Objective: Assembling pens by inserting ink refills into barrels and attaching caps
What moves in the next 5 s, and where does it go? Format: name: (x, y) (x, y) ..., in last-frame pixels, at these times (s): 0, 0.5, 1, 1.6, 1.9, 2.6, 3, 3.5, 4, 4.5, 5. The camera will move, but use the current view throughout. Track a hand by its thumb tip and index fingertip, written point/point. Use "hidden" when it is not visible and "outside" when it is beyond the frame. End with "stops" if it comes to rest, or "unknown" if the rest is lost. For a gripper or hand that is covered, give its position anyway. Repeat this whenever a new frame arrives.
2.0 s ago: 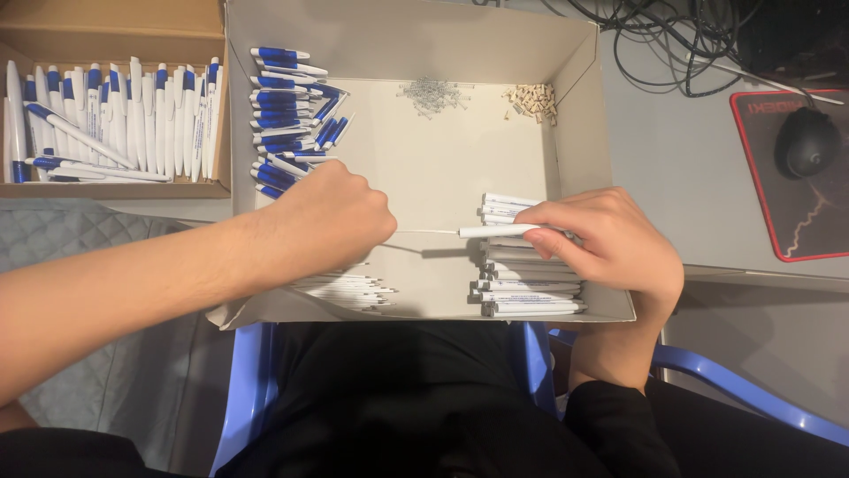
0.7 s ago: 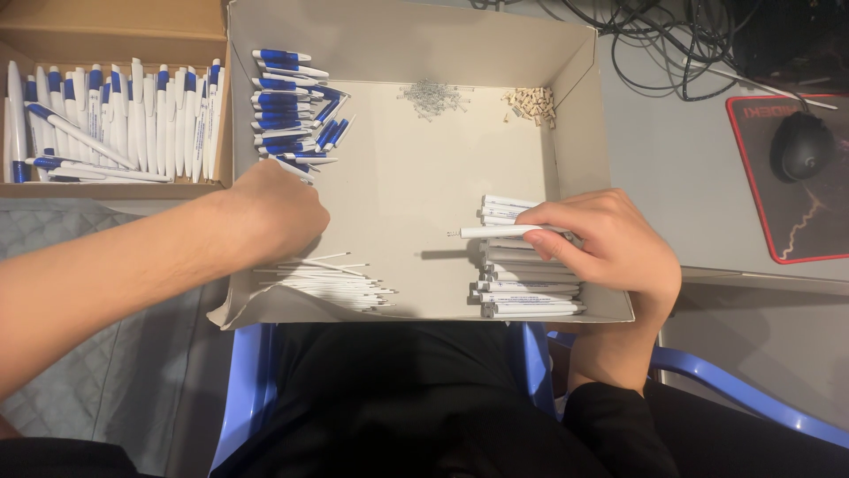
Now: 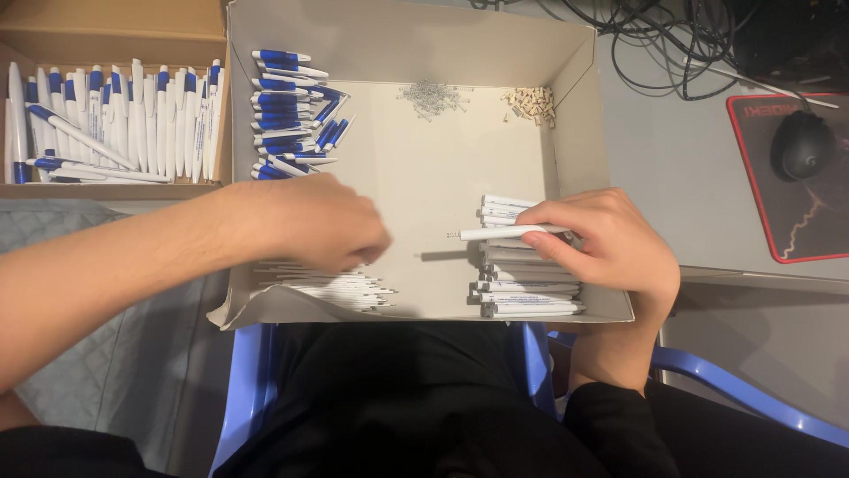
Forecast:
white pen barrel: (512, 232) (513, 231) (511, 235) (514, 234) (514, 234) (533, 244) (531, 280) hidden hidden hidden hidden
left hand: (357, 257)/(365, 257) (451, 232)/(438, 231) (424, 189)/(412, 191) (402, 60)/(402, 75) (406, 68)/(403, 84) (152, 29)/(133, 47) (156, 122)/(143, 96) (149, 132)/(138, 126) (135, 131)/(116, 122) (190, 111)/(175, 80) (209, 104)/(216, 74)
right hand: (532, 227)/(515, 233) (530, 226)/(512, 233) (527, 228)/(511, 236) (527, 234)/(521, 232) (528, 234)/(520, 231) (554, 255)/(539, 237) (551, 282)/(561, 282) (550, 281)/(551, 274) (552, 270)/(541, 265) stops

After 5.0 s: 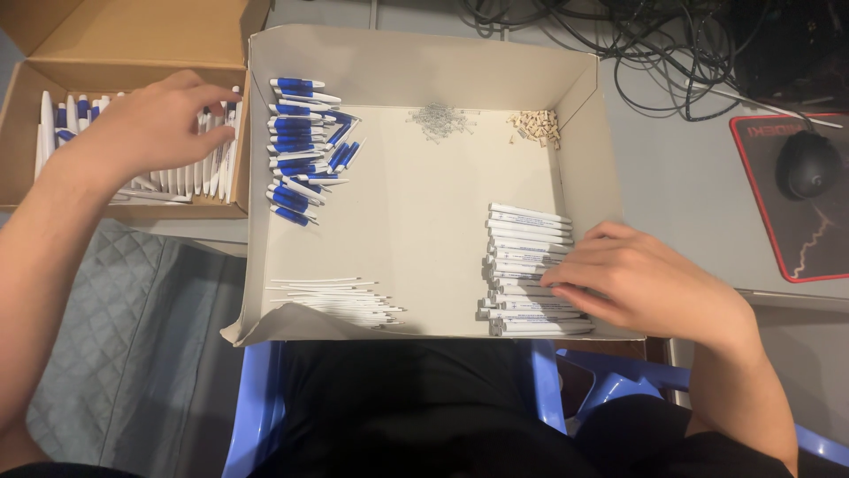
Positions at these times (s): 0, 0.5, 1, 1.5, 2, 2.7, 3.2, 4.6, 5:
white pen barrel: hidden hidden hidden (208, 158) (316, 112) (468, 226) (474, 222) (469, 229) (471, 232)
blue and white pen cap: hidden hidden hidden (190, 91) (189, 72) (401, 238) (397, 218) (400, 228) (407, 237)
left hand: (227, 129)/(235, 100) (228, 125)/(235, 115) (235, 122)/(242, 106) (205, 103)/(194, 80) (231, 80)/(202, 60) (380, 251)/(389, 224) (391, 227)/(407, 219) (398, 239)/(415, 228) (395, 244)/(400, 255)
right hand: (556, 292)/(544, 285) (557, 292)/(544, 284) (557, 292)/(545, 283) (555, 292)/(546, 282) (547, 236)/(532, 191) (508, 219)/(493, 218) (507, 235)/(488, 218) (513, 221)/(516, 249) (514, 221)/(511, 245)

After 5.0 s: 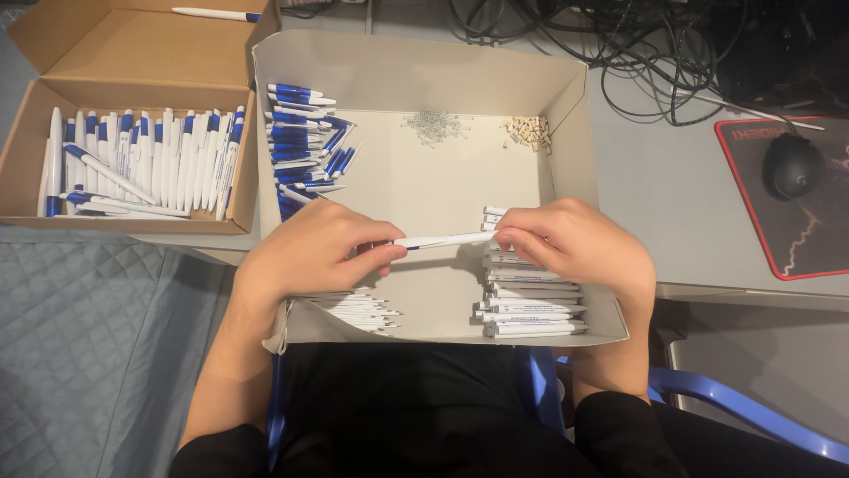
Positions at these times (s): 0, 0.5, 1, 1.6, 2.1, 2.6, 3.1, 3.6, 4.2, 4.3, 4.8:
white pen barrel: (467, 238) (478, 214) (475, 223) stops
blue and white pen cap: (405, 244) (411, 214) (406, 220) (408, 224) (409, 227) (406, 227) (405, 230) (403, 223) stops
left hand: (394, 251)/(398, 262) (400, 233)/(411, 219) (398, 227)/(414, 214) (399, 235)/(412, 220) (395, 233)/(411, 226) (397, 238)/(411, 218) (396, 239)/(413, 218) (392, 232)/(411, 214) stops
right hand: (509, 227)/(506, 251) (515, 216)/(513, 233) (512, 220)/(515, 243) (513, 221)/(514, 243) (513, 229)/(505, 232) (515, 224)/(509, 241) (511, 234)/(505, 228) (513, 222)/(513, 242) stops

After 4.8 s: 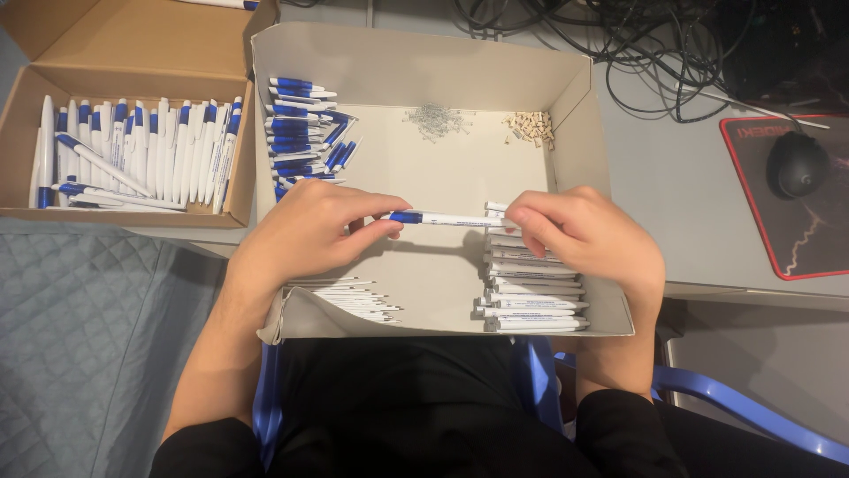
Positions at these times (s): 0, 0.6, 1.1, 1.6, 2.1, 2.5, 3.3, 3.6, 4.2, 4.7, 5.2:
right hand: (518, 212)/(521, 238) (516, 225)/(515, 224) (517, 226)/(516, 233) (516, 216)/(516, 239) (517, 227)/(509, 226) (520, 222)/(514, 235) (518, 224)/(510, 233) (515, 226)/(502, 223) (514, 229)/(501, 222) (517, 230)/(507, 224) (514, 228)/(503, 231)

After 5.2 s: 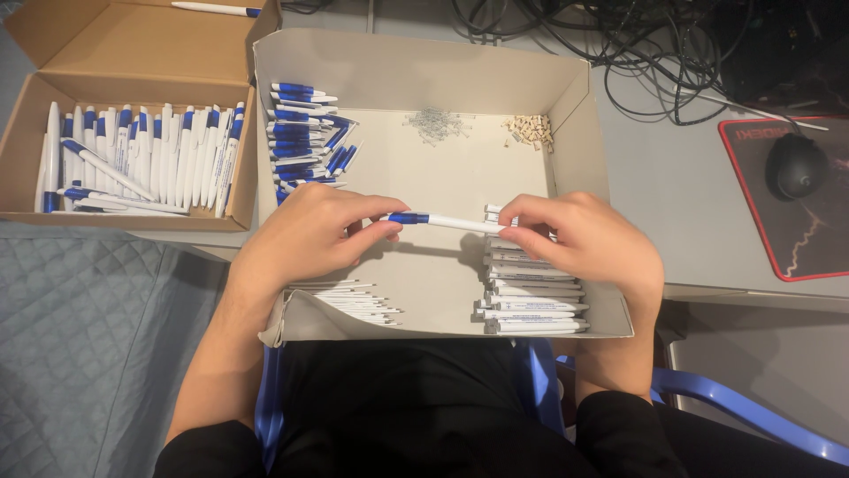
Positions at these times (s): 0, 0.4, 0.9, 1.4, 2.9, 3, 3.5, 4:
blue and white pen cap: (407, 218) (406, 212) (384, 184) (383, 129) (424, 89) (380, 78) (301, 82) (302, 92)
left hand: (389, 226)/(407, 217) (392, 219)/(409, 213) (362, 200)/(383, 180) (365, 138)/(373, 117) (390, 69)/(398, 74) (343, 57)/(351, 64) (256, 69)/(269, 84) (261, 84)/(278, 96)
right hand: (513, 230)/(502, 233) (514, 230)/(508, 227) (516, 229)/(508, 228) (511, 239)/(510, 241) stops

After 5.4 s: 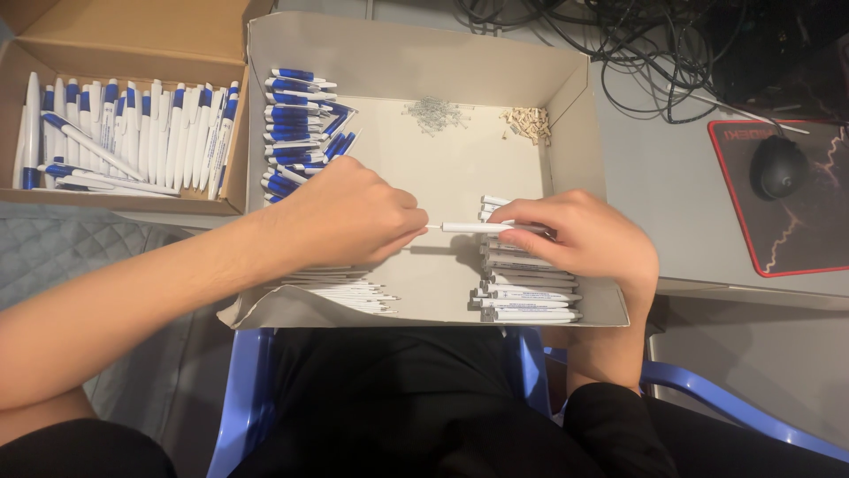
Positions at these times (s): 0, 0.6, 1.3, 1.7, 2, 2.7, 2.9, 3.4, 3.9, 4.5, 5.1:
white pen barrel: (494, 228) (497, 225) (500, 226) (498, 227) (498, 228) (499, 233) (498, 233) (498, 232) (500, 231) (500, 230) (508, 210)
thin white ink refill: (435, 227) (405, 227) (334, 264) (329, 273) stops
left hand: (414, 225)/(394, 230) (349, 225)/(333, 226) (292, 232)/(283, 236) (317, 231)/(312, 227) (402, 246)/(411, 222) (441, 249)/(458, 246) (439, 244)/(454, 241) (434, 234)/(451, 231) (404, 130)/(408, 138) (407, 94)/(422, 107) (392, 95)/(407, 100)
right hand: (508, 231)/(490, 229) (510, 228)/(494, 227) (511, 229)/(495, 228) (511, 228)/(495, 228) (510, 228)/(493, 230) (508, 227)/(504, 241) (510, 226)/(508, 240) (512, 228)/(513, 242) (507, 234)/(511, 244) (509, 230)/(509, 241) (521, 216)/(504, 216)

